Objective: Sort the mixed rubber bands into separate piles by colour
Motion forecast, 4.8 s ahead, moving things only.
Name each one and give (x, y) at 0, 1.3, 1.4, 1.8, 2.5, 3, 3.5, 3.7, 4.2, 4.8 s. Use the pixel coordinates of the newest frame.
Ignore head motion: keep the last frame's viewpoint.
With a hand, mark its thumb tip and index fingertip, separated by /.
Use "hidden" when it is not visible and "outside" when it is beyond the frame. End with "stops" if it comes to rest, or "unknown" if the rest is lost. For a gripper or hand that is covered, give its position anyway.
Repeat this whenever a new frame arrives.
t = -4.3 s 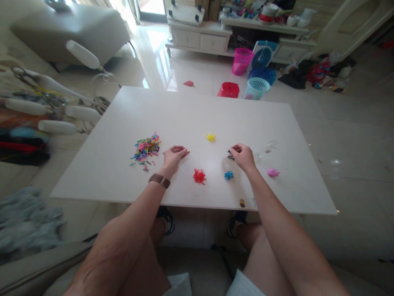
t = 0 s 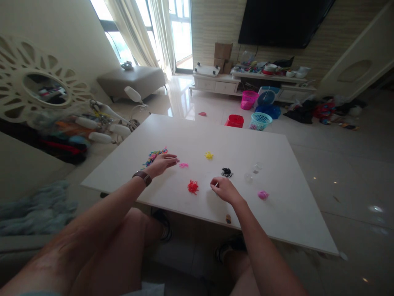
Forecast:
red rubber band: hidden (212, 166) (212, 167) (197, 182) hidden hidden hidden hidden hidden hidden
blue rubber band: hidden hidden hidden hidden hidden (204, 162) (200, 163) (200, 163) (201, 164) (178, 152)
left hand: (179, 159)/(177, 158) (207, 166)/(206, 164) (206, 166)/(204, 164) (200, 163)/(199, 161) (203, 163)/(201, 162) (205, 162)/(203, 164) (202, 163)/(199, 162) (203, 163)/(200, 163) (203, 163)/(200, 164) (179, 151)/(177, 152)
right hand: (212, 186)/(211, 188) (212, 164)/(214, 165) (211, 165)/(214, 166) (199, 183)/(198, 184) (201, 166)/(203, 168) (204, 166)/(206, 168) (200, 185)/(199, 186) (199, 183)/(198, 185) (201, 184)/(200, 186) (201, 182)/(200, 182)

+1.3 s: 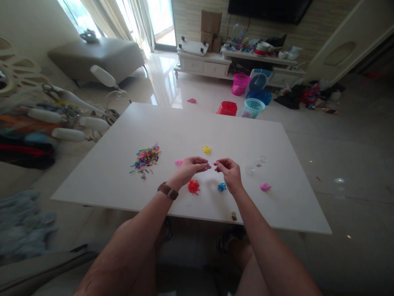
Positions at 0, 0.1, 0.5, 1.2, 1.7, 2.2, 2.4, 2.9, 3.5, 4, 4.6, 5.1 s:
red rubber band: (214, 164) (214, 165) (197, 181) hidden hidden hidden hidden hidden hidden hidden hidden hidden
blue rubber band: hidden hidden hidden hidden (205, 160) (200, 161) (200, 161) (201, 162) (173, 150) (168, 153) (201, 167) (225, 183)
left hand: (210, 165)/(207, 162) (208, 165)/(206, 162) (201, 161)/(198, 159) (204, 161)/(201, 160) (207, 160)/(204, 162) (203, 161)/(199, 160) (204, 161)/(200, 161) (204, 161)/(200, 161) (175, 149)/(172, 150) (170, 152)/(167, 153) (200, 167)/(200, 166) (224, 182)/(226, 183)
right hand: (215, 162)/(217, 162) (214, 163)/(216, 163) (200, 182)/(198, 183) (202, 165)/(203, 166) (205, 164)/(207, 166) (200, 184)/(199, 185) (199, 182)/(199, 184) (201, 182)/(201, 184) (201, 180)/(200, 180) (183, 162)/(185, 163) (220, 158)/(220, 159) (235, 162)/(234, 163)

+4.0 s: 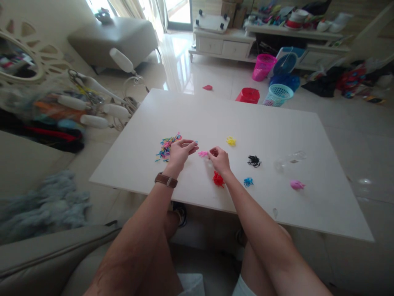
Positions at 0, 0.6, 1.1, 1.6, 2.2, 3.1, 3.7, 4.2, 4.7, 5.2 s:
blue rubber band: (196, 143) (228, 159) (251, 177) hidden hidden hidden hidden hidden hidden hidden
left hand: (198, 141)/(194, 143) (228, 160)/(228, 158) (250, 176)/(251, 177) (247, 181)/(250, 181) (247, 183)/(251, 184) (221, 159)/(223, 159) (172, 155)/(175, 151) (173, 159)/(176, 155) (171, 152)/(172, 150) (174, 155)/(174, 155)
right hand: (208, 153)/(209, 154) (249, 150)/(249, 152) (267, 156)/(265, 157) (263, 157)/(261, 158) (254, 183)/(253, 180) (271, 185)/(266, 184) (248, 163)/(245, 163) (245, 162)/(242, 162) (243, 162)/(240, 162) (241, 163)/(238, 163)

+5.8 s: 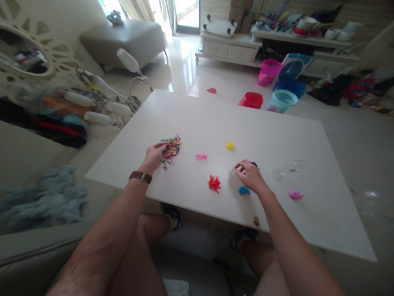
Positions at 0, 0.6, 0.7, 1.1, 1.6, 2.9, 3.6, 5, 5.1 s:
left hand: (167, 147)/(167, 145) (196, 154)/(198, 152) (204, 156)/(205, 154) (225, 163)/(223, 162) (225, 168)/(224, 168) (228, 172)/(230, 170) (226, 170)/(229, 168) (224, 164)/(221, 164) (215, 159)/(213, 160)
right hand: (237, 170)/(235, 170) (229, 168)/(228, 169) (227, 167)/(225, 168) (223, 166)/(225, 165) (241, 165)/(240, 166) (225, 175)/(225, 175) (249, 167)/(249, 167) (233, 165)/(232, 166) (237, 163)/(237, 164)

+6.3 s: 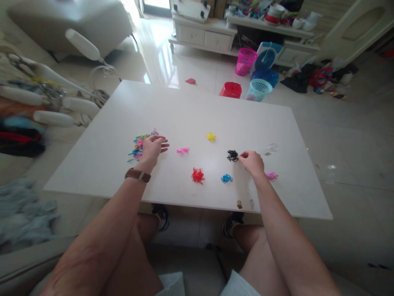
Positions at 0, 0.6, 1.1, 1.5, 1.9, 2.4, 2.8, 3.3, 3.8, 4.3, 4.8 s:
red rubber band: hidden hidden hidden hidden hidden hidden (193, 157) (199, 169) hidden hidden hidden
black rubber band: hidden hidden hidden hidden hidden hidden hidden hidden (200, 165) (202, 161) (223, 151)
left hand: (165, 141)/(164, 139) (146, 155)/(147, 151) (149, 156)/(149, 154) (148, 152)/(146, 148) (146, 152)/(147, 147) (156, 148)/(152, 145) (192, 157)/(189, 153) (196, 161)/(193, 158) (199, 168)/(200, 166) (201, 165)/(202, 162) (198, 160)/(198, 158)
right hand: (240, 158)/(239, 158) (233, 155)/(232, 157) (230, 154)/(231, 156) (230, 154)/(230, 157) (229, 154)/(229, 157) (226, 154)/(226, 157) (201, 162)/(201, 160) (201, 169)/(200, 170) (206, 164)/(205, 166) (204, 164)/(201, 162) (223, 154)/(223, 154)

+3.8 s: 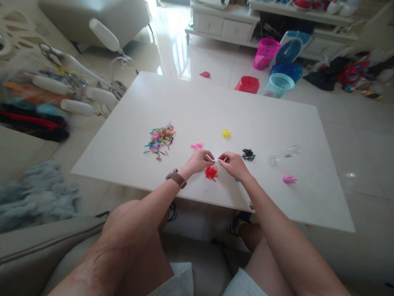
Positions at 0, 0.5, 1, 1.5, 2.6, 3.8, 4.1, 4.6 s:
black rubber band: (214, 161) (216, 158) (238, 149) hidden hidden hidden hidden hidden
small bunch of mixed rubber bands: hidden hidden hidden hidden (160, 136) (222, 155) (221, 157) (218, 157)
black rubber band: hidden hidden hidden hidden hidden (228, 151) (246, 145) (254, 153)
left hand: (212, 164)/(214, 162) (215, 161)/(216, 159) (213, 157)/(212, 155) (164, 135)/(164, 132) (163, 136)/(163, 138) (225, 153)/(225, 151) (223, 153)/(227, 152) (220, 153)/(225, 151)
right hand: (220, 161)/(218, 162) (218, 161)/(215, 158) (239, 152)/(238, 153) (254, 156)/(254, 156) (247, 154)/(247, 156) (226, 152)/(227, 154) (247, 147)/(247, 150) (253, 153)/(253, 154)

